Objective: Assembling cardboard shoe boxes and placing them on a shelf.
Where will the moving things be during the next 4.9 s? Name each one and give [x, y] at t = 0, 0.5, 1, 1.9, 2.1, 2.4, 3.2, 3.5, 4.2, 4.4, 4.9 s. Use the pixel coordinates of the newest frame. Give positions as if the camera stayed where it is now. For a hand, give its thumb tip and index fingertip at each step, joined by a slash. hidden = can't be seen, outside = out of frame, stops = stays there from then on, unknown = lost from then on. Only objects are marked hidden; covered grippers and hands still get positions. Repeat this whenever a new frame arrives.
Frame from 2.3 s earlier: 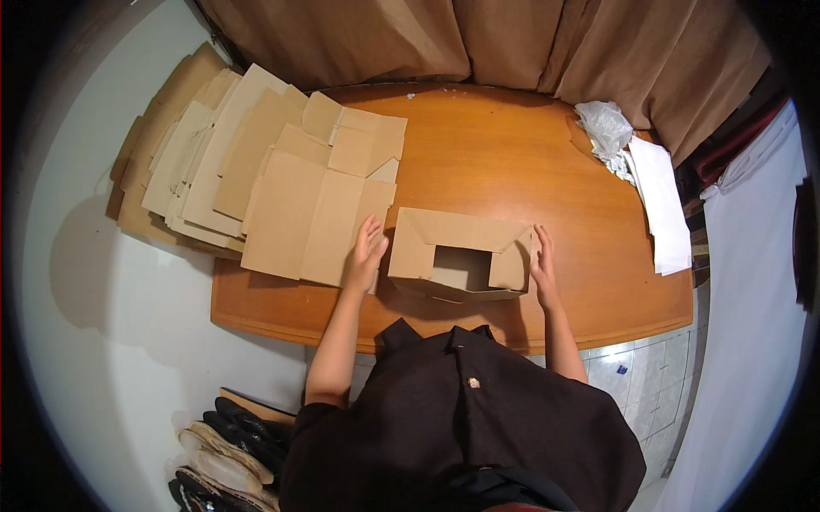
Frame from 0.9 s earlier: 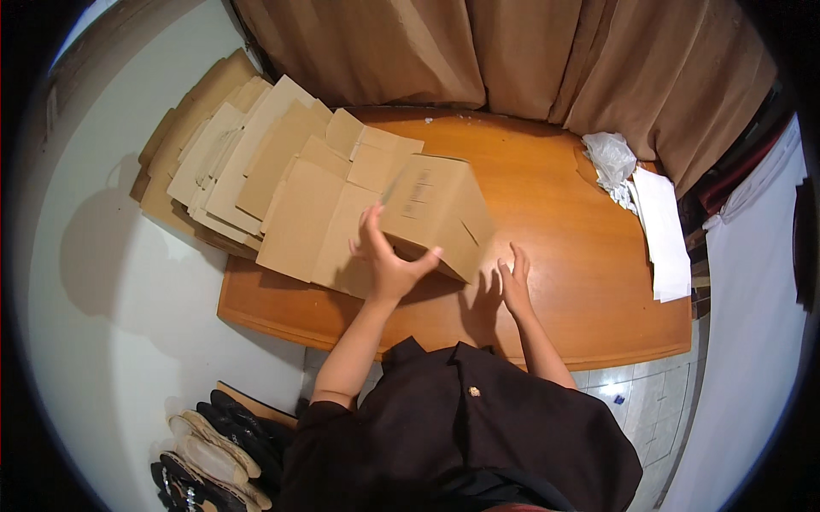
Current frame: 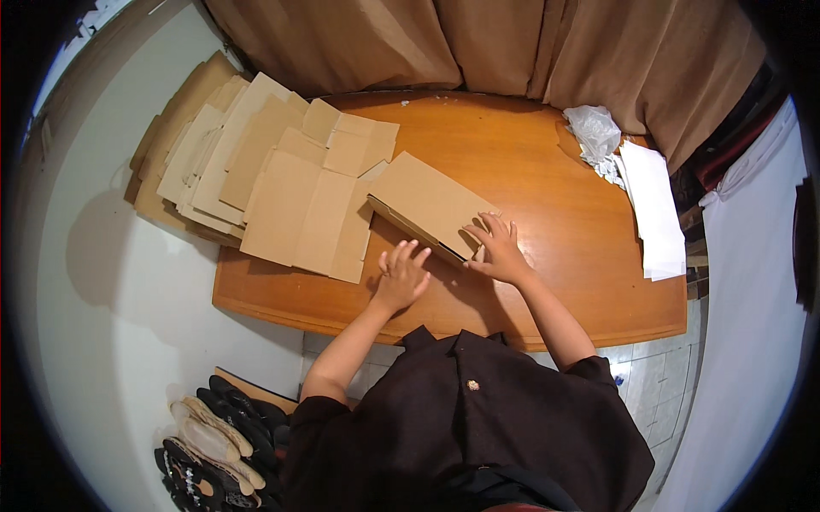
brown cardboard shoe box: [433, 209] [457, 209] [460, 213] [490, 222] [518, 222] [536, 218] stops
white paper sheet: [655, 209] [655, 209] [655, 209] [655, 209] [655, 209] [655, 209] [654, 209] [653, 208] [670, 206] [656, 214] [554, 225]
left hand: [429, 278]/[431, 255] [403, 244]/[397, 215] [435, 266]/[431, 259] [425, 239]/[422, 219] [452, 238]/[447, 218] [459, 239]/[446, 219] [446, 241]/[438, 227] [450, 238]/[442, 224] [484, 234]/[477, 218] [540, 233]/[531, 212] [535, 226]/[530, 219]
right hand: [471, 261]/[469, 231] [529, 194]/[533, 183] [479, 282]/[483, 270] [542, 264]/[542, 260] [564, 260]/[563, 259] [630, 245]/[631, 241] [639, 249]/[639, 249] [642, 249]/[642, 246] [673, 238]/[673, 235] [642, 269]/[641, 254] [579, 278]/[591, 261]

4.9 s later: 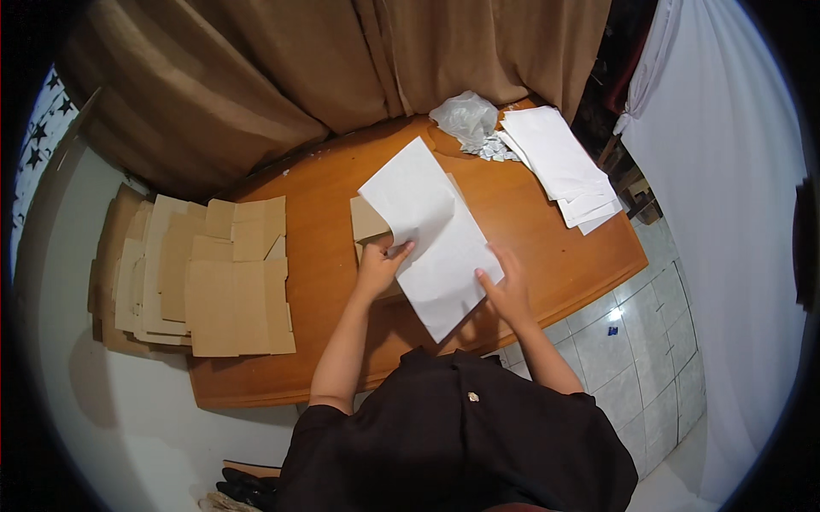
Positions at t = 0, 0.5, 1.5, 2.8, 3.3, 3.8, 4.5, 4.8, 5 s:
brown cardboard shoe box: [366, 220] [366, 220] [366, 220] [366, 220] [366, 220] [366, 220] [411, 233] stops
white paper sheet: [430, 237] [404, 243] [426, 244] [421, 263] [430, 258] [432, 262] [420, 262] stops
small silica gel packet: hidden hidden hidden hidden [496, 157] [484, 170] [417, 265] stops
left hand: [411, 246]/[409, 239] [362, 228]/[361, 230] [435, 267]/[451, 254] [414, 304]/[412, 295] [406, 265]/[404, 267] [401, 261]/[402, 255] [382, 292]/[374, 284] [390, 310]/[388, 302] [387, 309]/[386, 302]
right hand: [476, 277]/[484, 255] [464, 253]/[467, 255] [484, 245]/[494, 231] [492, 176]/[495, 174] [493, 165]/[499, 163] [493, 176]/[495, 178] [443, 207]/[455, 188] [456, 181]/[476, 172] [463, 182]/[476, 172]

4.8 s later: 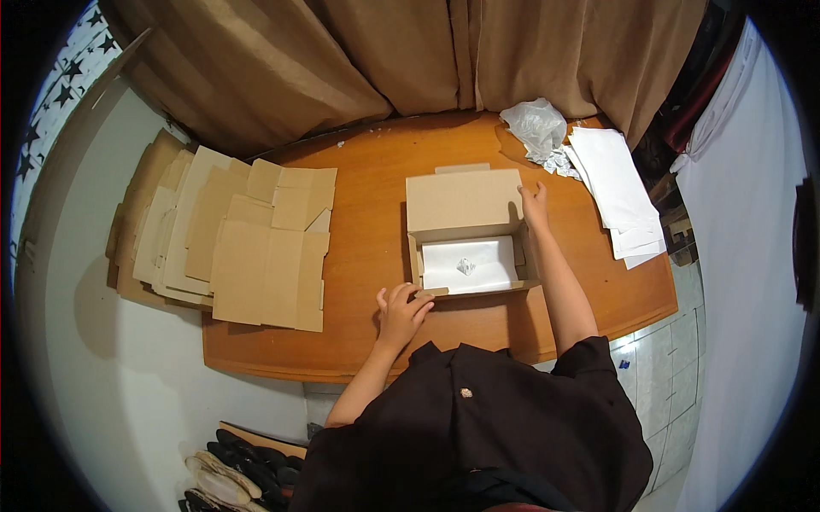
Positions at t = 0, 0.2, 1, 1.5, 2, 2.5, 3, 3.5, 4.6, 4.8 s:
brown cardboard shoe box: [469, 234] [470, 237] [472, 258] [472, 261] [428, 270] [410, 273] [311, 298] outside hidden hidden
left hand: [431, 307]/[430, 299] [427, 306]/[428, 298] [445, 290]/[422, 266] [441, 294]/[426, 274] [385, 288]/[370, 272] [413, 322]/[393, 298] [320, 370]/[297, 348] outside unknown
right hand: [517, 188]/[537, 182] [527, 192]/[540, 183] [502, 291]/[529, 263] [504, 298]/[522, 276] [486, 313]/[494, 292] [455, 311]/[463, 290] [388, 343]/[381, 311] [372, 497]/[336, 483] unknown

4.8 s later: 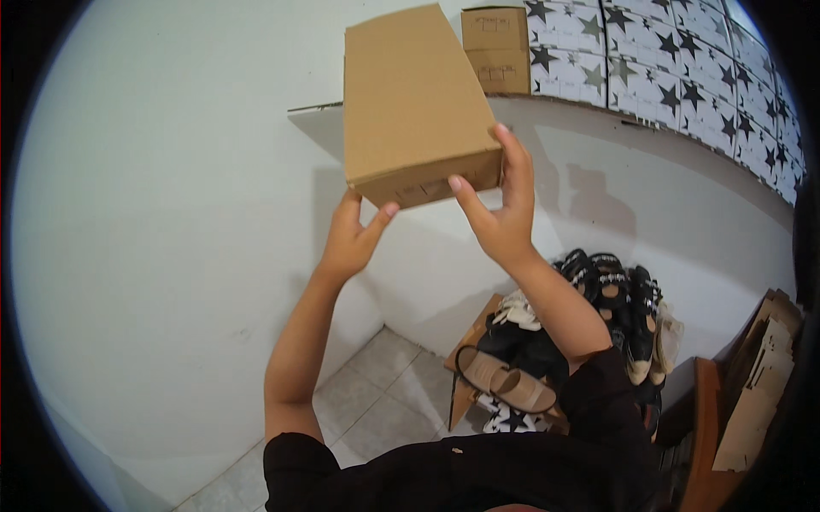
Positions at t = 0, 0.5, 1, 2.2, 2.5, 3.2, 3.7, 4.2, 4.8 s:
brown cardboard shoe box: [418, 113] [424, 17] [456, 11] hidden hidden outside hidden hidden hidden
left hand: [393, 204]/[379, 174] [411, 23]/[399, 1] [472, 59]/[453, 27] [488, 74]/[480, 40] [450, 74]/[448, 48] [530, 349]/[540, 338] [616, 484]/[628, 480] [683, 496]/[692, 493] [702, 458]/[716, 456]
right hand: [456, 183]/[493, 128] [479, 36]/[457, 10] outside [487, 33]/[492, 2] [502, 95]/[500, 71] [599, 509]/[615, 506] outside unknown

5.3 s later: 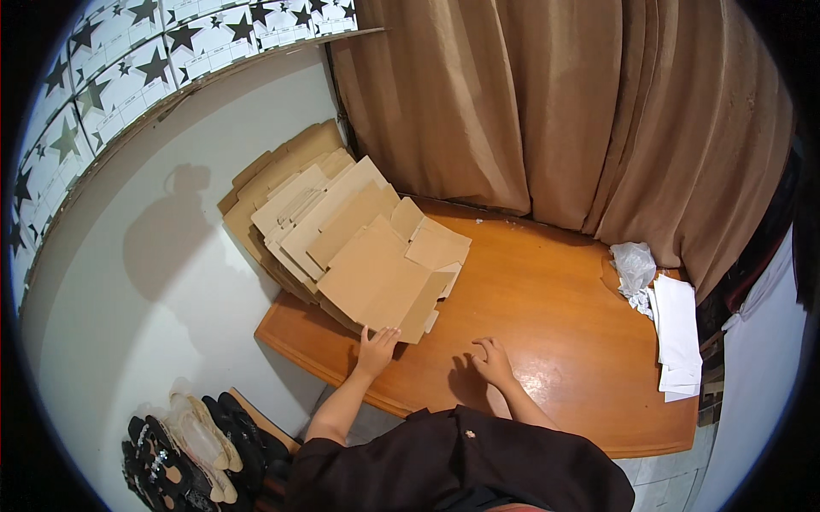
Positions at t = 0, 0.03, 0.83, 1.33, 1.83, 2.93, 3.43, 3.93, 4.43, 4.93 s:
brown foldable cardboard shoe box: [392, 275] [392, 272] [439, 337] [470, 358] [508, 375] [516, 372] [516, 368] [513, 371] [525, 377] [525, 375]
left hand: [392, 345]/[398, 333] [391, 342]/[397, 330] [346, 309]/[352, 305] [392, 306]/[398, 297] [456, 316]/[462, 316] [456, 312]/[463, 317] [459, 330]/[466, 338] [457, 350]/[458, 360] [469, 351]/[473, 358] [468, 335]/[461, 316]
right hand: [475, 358]/[476, 343] [475, 356]/[477, 341] [549, 325]/[522, 322] [510, 373]/[517, 352] [543, 386]/[555, 374] [565, 384]/[561, 380] [582, 386]/[580, 376] [568, 396]/[559, 395] [582, 411]/[571, 400] [563, 405]/[574, 395]

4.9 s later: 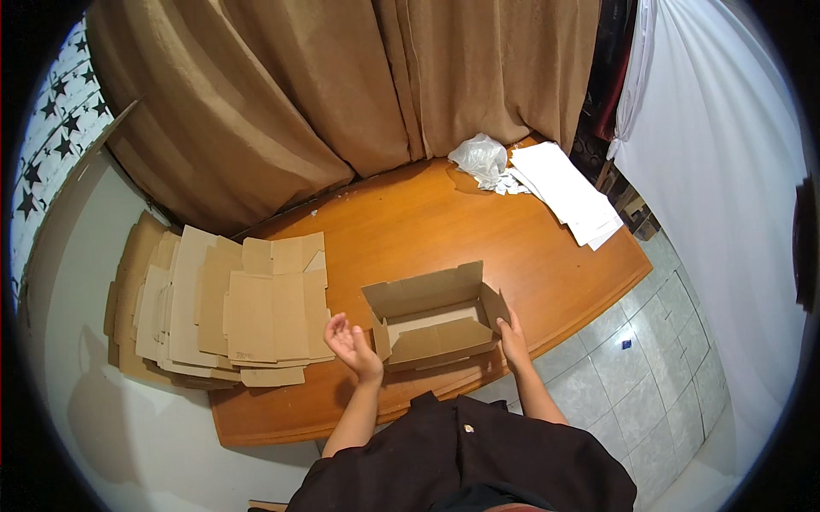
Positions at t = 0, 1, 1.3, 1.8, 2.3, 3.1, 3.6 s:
left hand: [358, 325]/[340, 313] [370, 321]/[358, 289] [366, 307]/[349, 281] [401, 331]/[403, 322] [413, 359]/[408, 346] [423, 357]/[418, 330] [393, 337]/[393, 317]
right hand: [495, 320]/[500, 304] [503, 321]/[500, 317] [504, 320]/[500, 321] [505, 323]/[500, 327] [498, 321]/[498, 304] [473, 329]/[487, 290] [478, 317]/[495, 285]

